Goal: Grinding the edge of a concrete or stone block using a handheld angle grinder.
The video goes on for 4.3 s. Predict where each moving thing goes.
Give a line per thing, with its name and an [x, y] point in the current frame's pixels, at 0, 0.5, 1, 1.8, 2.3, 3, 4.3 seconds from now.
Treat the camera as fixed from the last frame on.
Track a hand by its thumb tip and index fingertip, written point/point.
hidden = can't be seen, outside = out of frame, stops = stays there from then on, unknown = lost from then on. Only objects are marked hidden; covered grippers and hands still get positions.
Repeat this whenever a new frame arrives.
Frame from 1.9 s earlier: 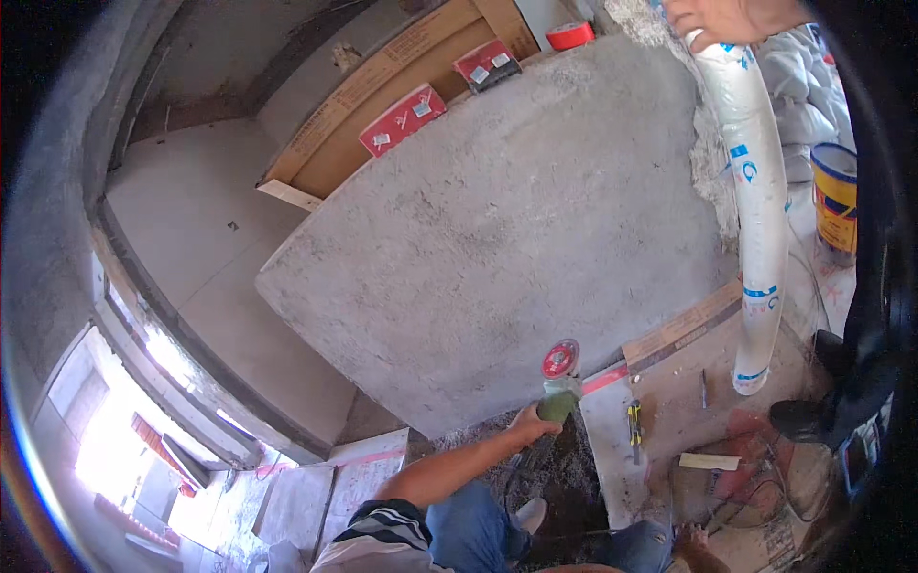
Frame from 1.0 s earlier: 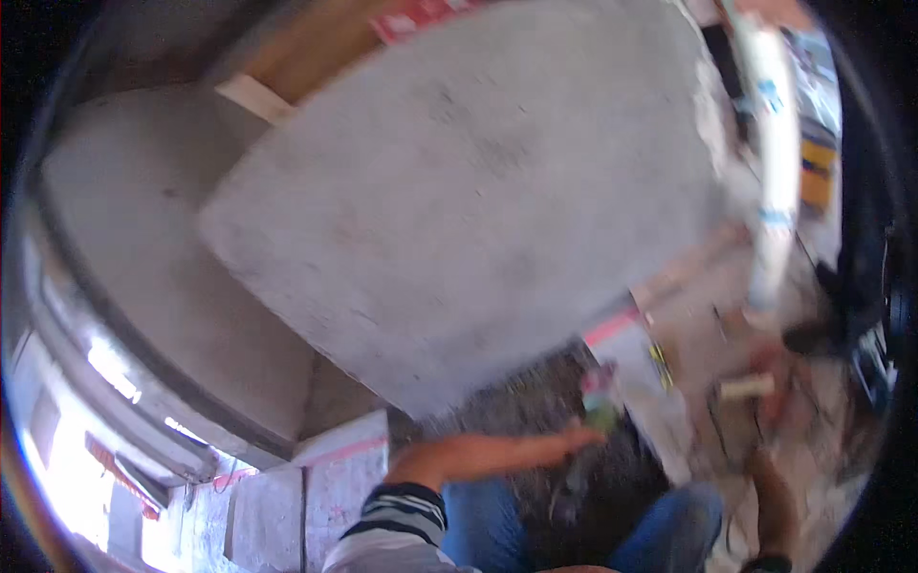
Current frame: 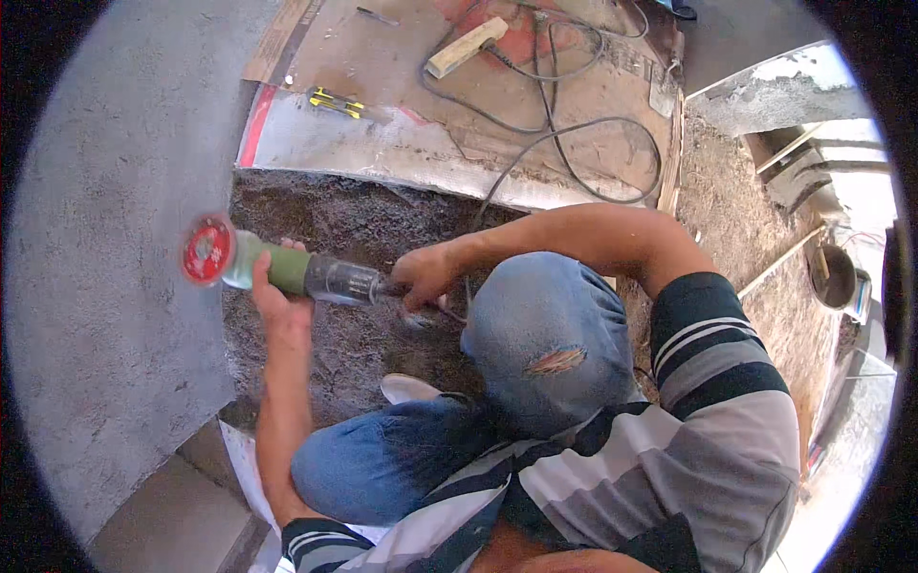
green angle grinder with red disc: [287, 269] [264, 265] [276, 291] [298, 298] [336, 314] stops
black grinder power cord with plug: [559, 132] [559, 132] [567, 129] [729, 203] [680, 191] [645, 96] [686, 261]
cream power strip: [466, 47] [466, 47] [466, 47] [466, 47] [466, 47] [466, 47] [544, 62]
left hand: [264, 250]/[275, 239] [238, 254]/[251, 248] [257, 276]/[269, 273] [282, 278]/[291, 280] [321, 300]/[324, 302] stops
right hand: [406, 314]/[398, 304] [385, 250]/[385, 229] [565, 102]/[575, 100] [755, 160]/[749, 148] [625, 133]/[630, 133] [526, 37]/[522, 26] [583, 67]/[585, 59]

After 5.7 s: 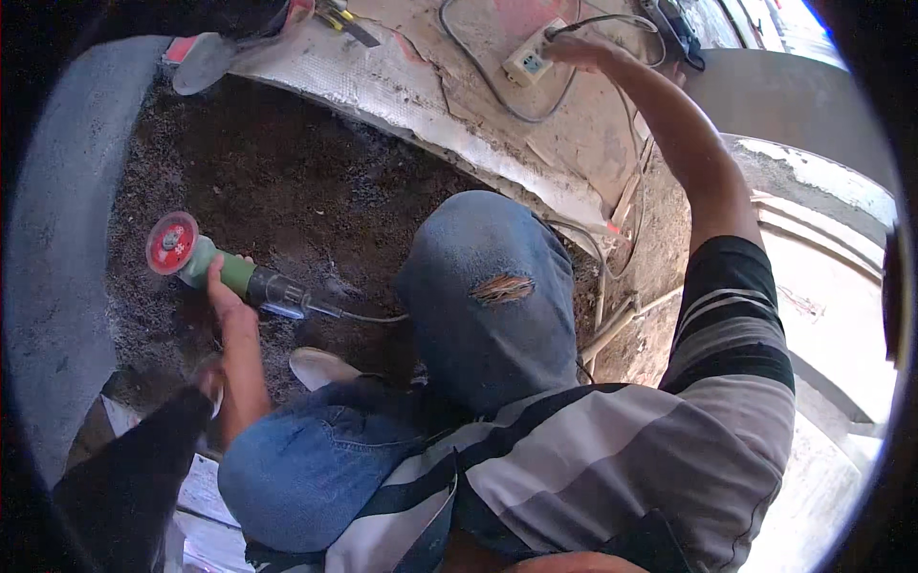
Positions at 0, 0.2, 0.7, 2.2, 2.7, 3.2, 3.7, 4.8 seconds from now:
green angle grinder with red disc: [234, 274] [234, 274] [232, 275] [218, 210] [221, 194] [202, 137] [236, 115] [244, 107]
black grinder power cord with plug: [635, 215] [638, 214] [637, 211] [454, 263] stops
cream power strip: [535, 53] [535, 52] [533, 57] [557, 34] stops
left hand: [217, 255]/[226, 252] [217, 255]/[227, 253] [216, 255]/[225, 255] [185, 194]/[191, 194] [192, 171]/[199, 173] [204, 111]/[207, 128] [234, 89]/[234, 109] [243, 81]/[242, 99]
right hand: [546, 61]/[548, 53] [555, 59]/[555, 49] [556, 49]/[552, 44] [325, 222]/[341, 209] [318, 223]/[334, 223] [238, 193]/[224, 115] [262, 159]/[251, 95] [269, 150]/[260, 84]

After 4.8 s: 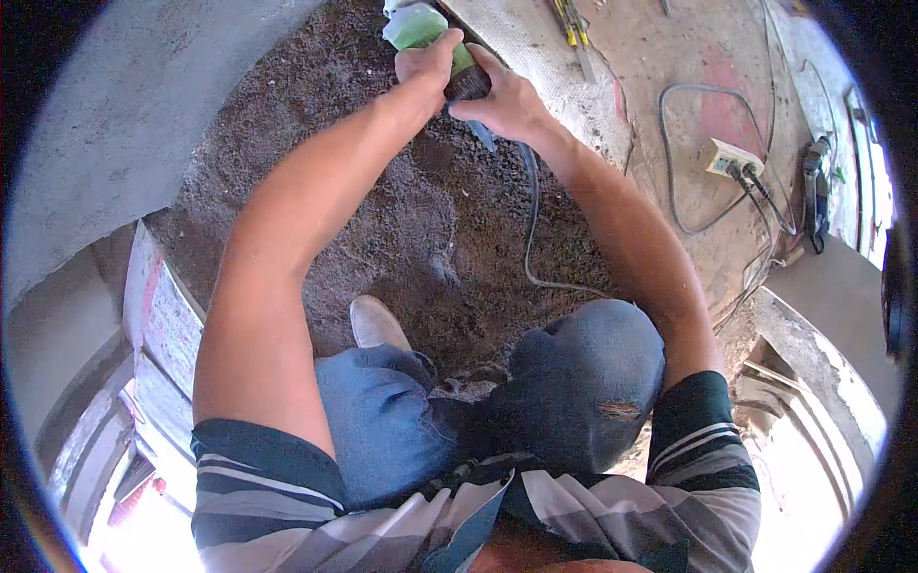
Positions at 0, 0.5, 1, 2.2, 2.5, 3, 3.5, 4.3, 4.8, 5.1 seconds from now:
green angle grinder with red disc: [450, 54] [467, 75] [482, 91] [506, 131] [503, 131] [505, 138] [510, 146] [514, 155] stops
left hand: [462, 30]/[447, 44] [485, 49]/[472, 60] [495, 68]/[484, 80] [521, 108]/[506, 119] [510, 105]/[498, 123] [515, 113]/[501, 121] [520, 119]/[504, 124] [520, 128]/[505, 130] stops
right hand: [456, 109]/[477, 44] [473, 132]/[495, 71] [487, 154]/[508, 86] [515, 196]/[535, 128] [514, 196]/[534, 128] [520, 204]/[537, 134] [524, 210]/[541, 140] [526, 224]/[540, 156] [528, 227]/[542, 161] [529, 227]/[542, 163]

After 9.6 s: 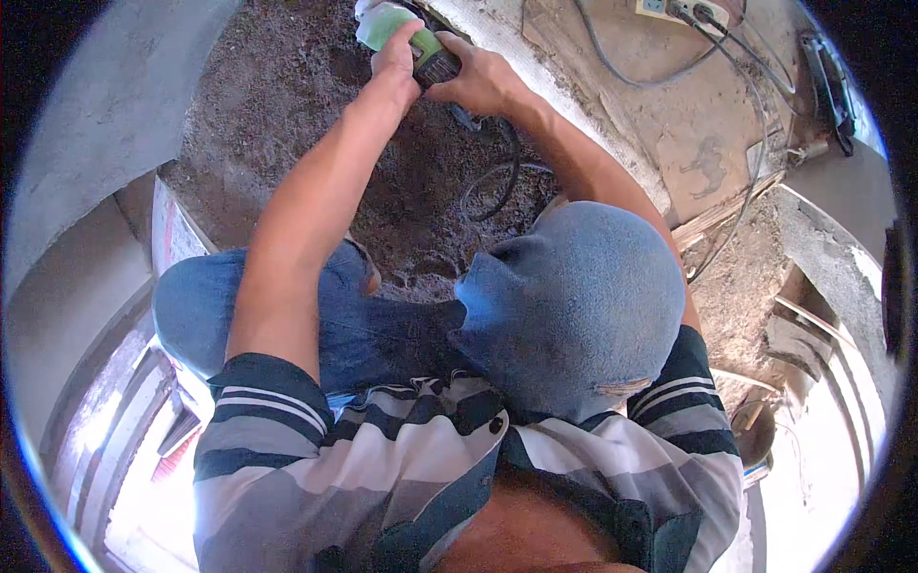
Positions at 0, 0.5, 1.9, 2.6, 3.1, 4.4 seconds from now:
green angle grinder with red disc: [417, 43] [422, 46] [430, 52] [436, 59] [438, 58] [342, 72]
white protective floor sheet with red stripe: [559, 86] [559, 86] [559, 86] [559, 86] [559, 86] [556, 55]
left hand: [420, 21]/[417, 28] [424, 22]/[420, 30] [432, 28]/[429, 36] [439, 36]/[436, 43] [441, 34]/[441, 41] [320, 53]/[332, 62]
right hand: [432, 93]/[444, 35] [435, 95]/[445, 37] [444, 106]/[453, 44] [451, 112]/[459, 53] [451, 114]/[460, 54] [471, 19]/[483, 4]

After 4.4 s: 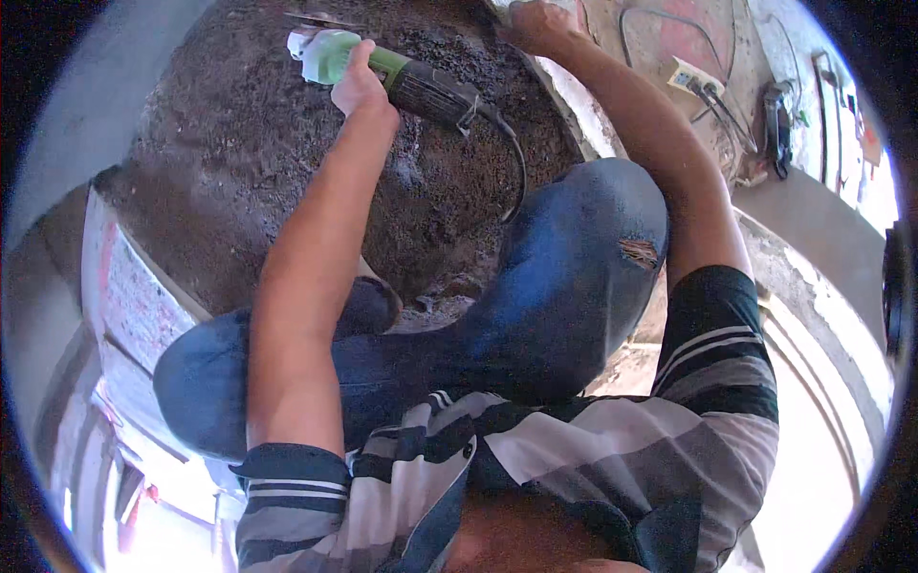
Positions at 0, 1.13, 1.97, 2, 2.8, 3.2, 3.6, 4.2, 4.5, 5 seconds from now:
green angle grinder with red disc: [384, 69] [852, 454] hidden hidden hidden outside [403, 34] [337, 0] outside outside
black grinder power cord with plug: [519, 172] hidden [845, 420] [849, 389] hidden hidden hidden hidden hidden hidden
white protective floor sheet with red stripe: [571, 89] [858, 341] [858, 341] [858, 341] [858, 341] [659, 175] [638, 102] [638, 88] [626, 73] [615, 75]

